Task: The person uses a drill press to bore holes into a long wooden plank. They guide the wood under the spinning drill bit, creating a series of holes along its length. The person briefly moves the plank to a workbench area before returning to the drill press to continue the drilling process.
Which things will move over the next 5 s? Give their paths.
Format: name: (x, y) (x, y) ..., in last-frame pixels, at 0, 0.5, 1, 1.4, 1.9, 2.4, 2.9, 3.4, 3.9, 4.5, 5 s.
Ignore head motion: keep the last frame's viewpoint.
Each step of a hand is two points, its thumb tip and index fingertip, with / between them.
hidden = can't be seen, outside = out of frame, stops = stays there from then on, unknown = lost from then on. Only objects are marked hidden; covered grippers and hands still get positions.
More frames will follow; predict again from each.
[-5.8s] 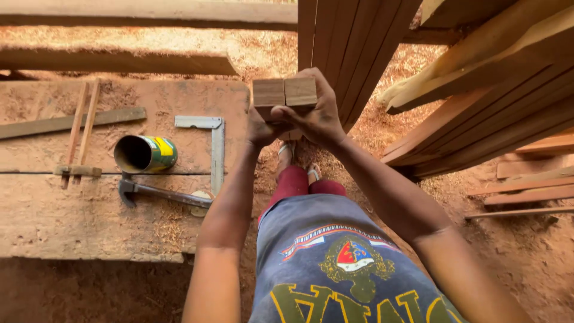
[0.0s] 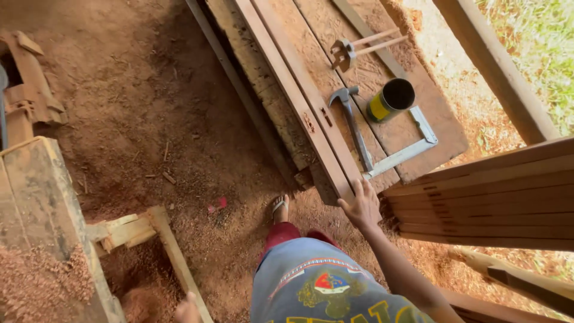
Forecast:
long wooden plank with mortise slots: (289, 88) (293, 91) (312, 153) (327, 184) (336, 183) (339, 179) (342, 181) (296, 170) (200, 182) (126, 266) (61, 304)
left hand: (178, 277)/(188, 295) (256, 317)/outside (315, 237)/(297, 217) (350, 204)/(337, 204) (329, 184)/(339, 189) (346, 186)/(326, 174) (341, 180)/(327, 174) (292, 195)/(322, 196) (220, 258)/(208, 241) outside outside
right hand: (340, 200)/(358, 179) (359, 210)/(359, 213) (377, 286)/(374, 290) (396, 322)/outside (404, 319)/(396, 312) (410, 314)/(401, 311) (414, 316)/(409, 307) (406, 318)/(406, 293) (268, 253)/(264, 213) outside outside

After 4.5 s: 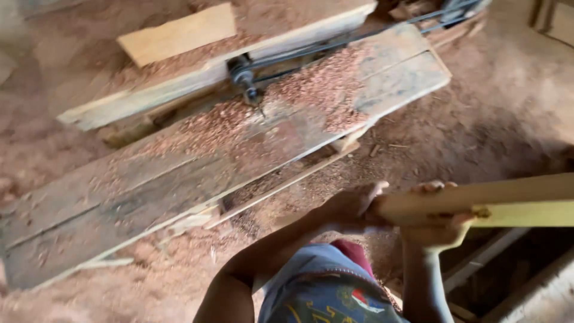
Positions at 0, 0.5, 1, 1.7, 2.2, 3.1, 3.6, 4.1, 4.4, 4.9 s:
long wooden plank with mortise slots: (448, 206) (387, 130) (351, 135) (298, 169) (302, 162) (331, 99) (312, 111) (287, 101) (284, 94) (284, 96)
left hand: (386, 229)/(390, 187) (344, 161)/(338, 129) (317, 156)/(316, 150) (253, 191)/(251, 177) (256, 205)/(250, 199) (283, 144)/(275, 134) (237, 166)/(235, 163) (226, 145)/(225, 147) (228, 142)/(219, 143) (227, 139)/(218, 142)
right hand: (475, 217)/(452, 184) (415, 115)/(391, 118) (357, 118)/(349, 129) (302, 153)/(308, 171) (301, 148)/(304, 161) (332, 96)/(345, 97) (289, 140)/(293, 134) (274, 110)/(278, 115) (272, 99)/(274, 106) (271, 99)/(274, 106)

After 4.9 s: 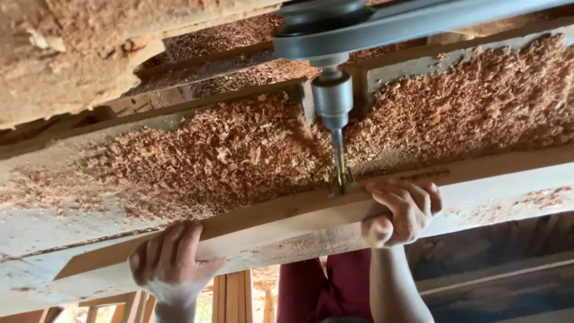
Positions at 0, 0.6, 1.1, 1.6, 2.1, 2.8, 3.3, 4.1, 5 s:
long wooden plank with mortise slots: (422, 187) (427, 182) (430, 180) (435, 179) (443, 169) (473, 174) (467, 211) (437, 180) (444, 195)
left hand: (222, 251)/(197, 225) (223, 246)/(198, 222) (226, 251)/(199, 220) (221, 254)/(197, 218) (221, 246)/(192, 220) (210, 217)/(184, 213) (197, 239)/(195, 237) (253, 237)/(221, 202) (261, 248)/(232, 219)
right hand: (384, 227)/(372, 193) (380, 219)/(374, 197) (384, 217)/(376, 195) (390, 215)/(376, 193) (394, 211)/(384, 170) (386, 170)/(399, 166) (387, 191)/(396, 188) (394, 183)/(395, 178) (394, 197)/(396, 195)

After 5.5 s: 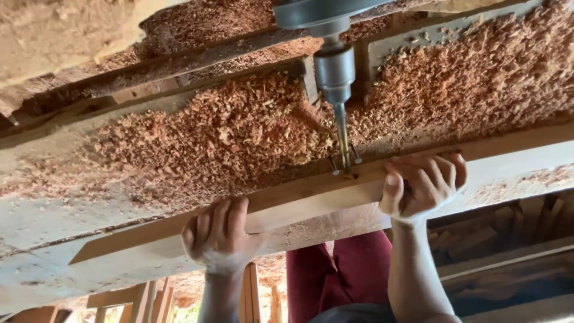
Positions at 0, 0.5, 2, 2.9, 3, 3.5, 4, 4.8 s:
long wooden plank with mortise slots: (435, 167) (443, 161) (455, 158) (471, 166) (468, 162) (459, 159) (479, 145) (447, 167)
left hand: (261, 215)/(241, 198) (271, 216)/(242, 194) (246, 196)/(243, 192) (214, 233)/(159, 212) (209, 231)/(158, 210) (203, 227)/(158, 208) (201, 217)/(163, 216) (203, 228)/(160, 221)
right hand: (394, 173)/(386, 167) (406, 188)/(397, 167) (400, 198)/(394, 165) (449, 192)/(431, 160) (447, 193)/(431, 163) (440, 194)/(434, 160) (413, 151)/(424, 129) (405, 170)/(413, 158)

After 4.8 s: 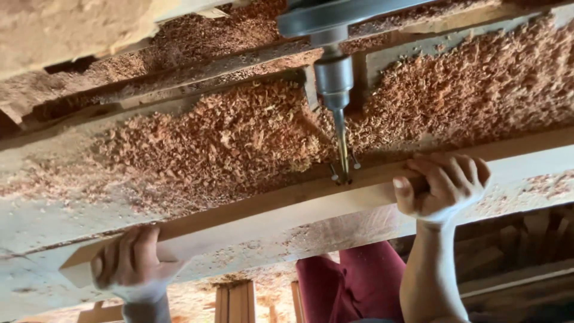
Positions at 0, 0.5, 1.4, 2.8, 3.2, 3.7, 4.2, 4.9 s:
long wooden plank with mortise slots: (444, 175) (442, 163) (451, 165) (450, 166) (441, 171) (441, 168) (442, 164) (452, 158)
left hand: (197, 236)/(153, 227) (179, 227)/(156, 226) (199, 231)/(163, 228) (186, 222)/(158, 219) (189, 226)/(155, 222) (190, 221)/(157, 218) (192, 228)/(158, 226) (199, 226)/(157, 221)
right hand: (402, 178)/(410, 166) (403, 170)/(412, 157) (412, 170)/(420, 158) (415, 159)/(417, 168) (415, 165)/(413, 172) (415, 161)/(416, 165) (409, 157)/(413, 166) (420, 150)/(420, 158)

